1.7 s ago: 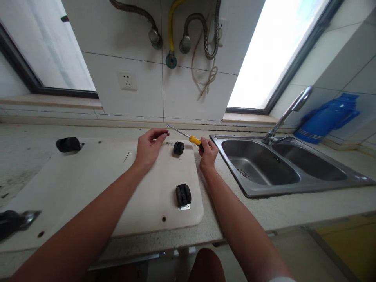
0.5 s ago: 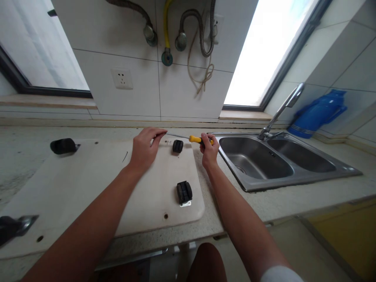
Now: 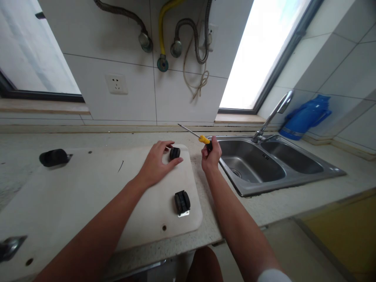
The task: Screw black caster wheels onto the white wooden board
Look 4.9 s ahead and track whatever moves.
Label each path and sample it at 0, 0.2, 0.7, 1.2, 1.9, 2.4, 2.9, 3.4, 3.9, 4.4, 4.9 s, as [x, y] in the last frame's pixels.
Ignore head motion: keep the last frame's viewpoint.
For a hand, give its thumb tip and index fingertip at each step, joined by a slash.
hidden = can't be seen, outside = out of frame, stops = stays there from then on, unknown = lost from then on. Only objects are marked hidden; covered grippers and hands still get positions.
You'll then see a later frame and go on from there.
yellow and black screwdriver: [203, 139] [206, 125] [201, 119] [192, 121] [190, 122] [188, 121] [186, 120] [184, 120] [184, 123] [186, 126] [185, 130]
small metal screw: [179, 125] [171, 123] [182, 145] [179, 151] [177, 157] stops
left hand: [179, 156]/[174, 143] [177, 158]/[175, 147] [175, 160]/[172, 148] [175, 160]/[172, 147] [175, 159]/[173, 147] [174, 159]/[174, 147] [175, 159]/[174, 147] [171, 156]/[173, 144] stops
right hand: [215, 133]/[208, 140] [221, 114]/[217, 124] [203, 96]/[205, 105] [186, 99]/[195, 107] [182, 103]/[191, 108] [180, 104]/[189, 108] [176, 106]/[183, 110] [178, 111]/[178, 103] [179, 119]/[173, 104] [180, 118]/[173, 105] [182, 116]/[174, 102]

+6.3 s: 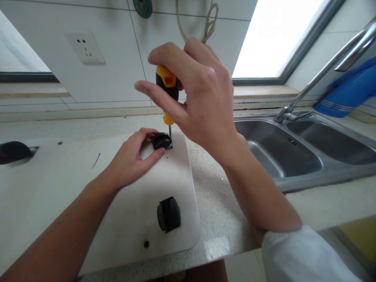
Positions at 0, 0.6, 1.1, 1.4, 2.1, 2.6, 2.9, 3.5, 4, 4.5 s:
yellow and black screwdriver: [169, 106] [166, 107] [167, 108] [165, 108] [167, 109] [178, 100] [176, 103] [170, 108] [172, 107] [208, 102]
right hand: [146, 77]/[148, 57] [150, 74]/[143, 59] [161, 80]/[142, 47] [155, 75]/[145, 65] [155, 78]/[142, 59] [160, 40]/[159, 36] [158, 54]/[156, 47] [146, 68]/[151, 61] [150, 68]/[152, 59] [213, 112]/[239, 116]

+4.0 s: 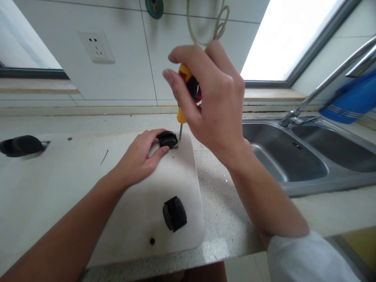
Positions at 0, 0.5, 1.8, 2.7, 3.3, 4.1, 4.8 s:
yellow and black screwdriver: [183, 108] [219, 104] [218, 160] hidden hidden hidden outside
left hand: [167, 146]/[167, 132] [174, 153]/[171, 129] outside unknown
right hand: [166, 70]/[167, 61] [225, 115]/[249, 119] [224, 162]/[230, 159] unknown

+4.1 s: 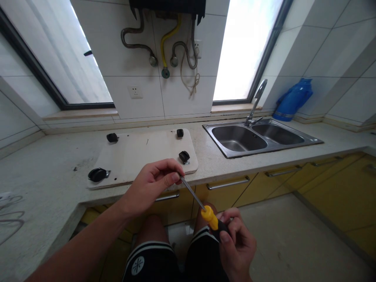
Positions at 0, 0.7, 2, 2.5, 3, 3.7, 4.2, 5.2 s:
yellow and black screwdriver: [209, 215] [215, 200] [190, 110] [186, 113] stops
small metal screw: [182, 178] [196, 162] [186, 126] [184, 129] stops
left hand: [184, 172]/[184, 176] [186, 139]/[184, 144] [179, 137]/[178, 130] stops
right hand: [223, 228]/[229, 243] [226, 209]/[229, 222] [187, 101]/[189, 93] [182, 104]/[184, 99] [181, 105]/[182, 100] stops

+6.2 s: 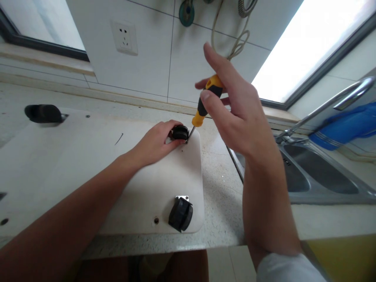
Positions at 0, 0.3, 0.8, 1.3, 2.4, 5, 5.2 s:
yellow and black screwdriver: [201, 113] [201, 114] [204, 116] [203, 114] [202, 115] hidden outside
black caster wheel: [180, 133] [180, 133] [179, 133] [180, 133] [181, 131] [182, 142] [182, 142]
right hand: [201, 93]/[193, 50] [196, 95]/[187, 54] [199, 91]/[203, 83] [196, 98]/[195, 61] [197, 100]/[198, 63] unknown

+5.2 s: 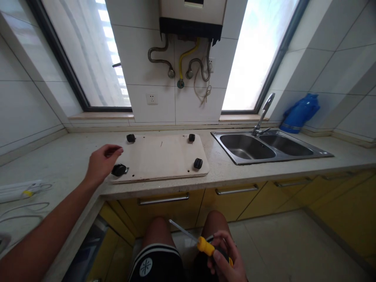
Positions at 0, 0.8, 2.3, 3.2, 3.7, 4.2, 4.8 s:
yellow and black screwdriver: [206, 247] [228, 232] [233, 169] [194, 120] [192, 123] stops
small metal screw: [123, 151] [196, 195] [210, 149] [198, 140] [191, 134] stops
left hand: [124, 148]/[120, 151] [196, 195]/[198, 196] [206, 142]/[207, 135] [187, 137]/[192, 133] stops
right hand: [215, 247]/[215, 239] [237, 241]/[236, 233] [234, 171]/[237, 170] [191, 114]/[192, 111] [187, 118]/[186, 115] [189, 116]/[183, 113] [189, 118]/[187, 116]

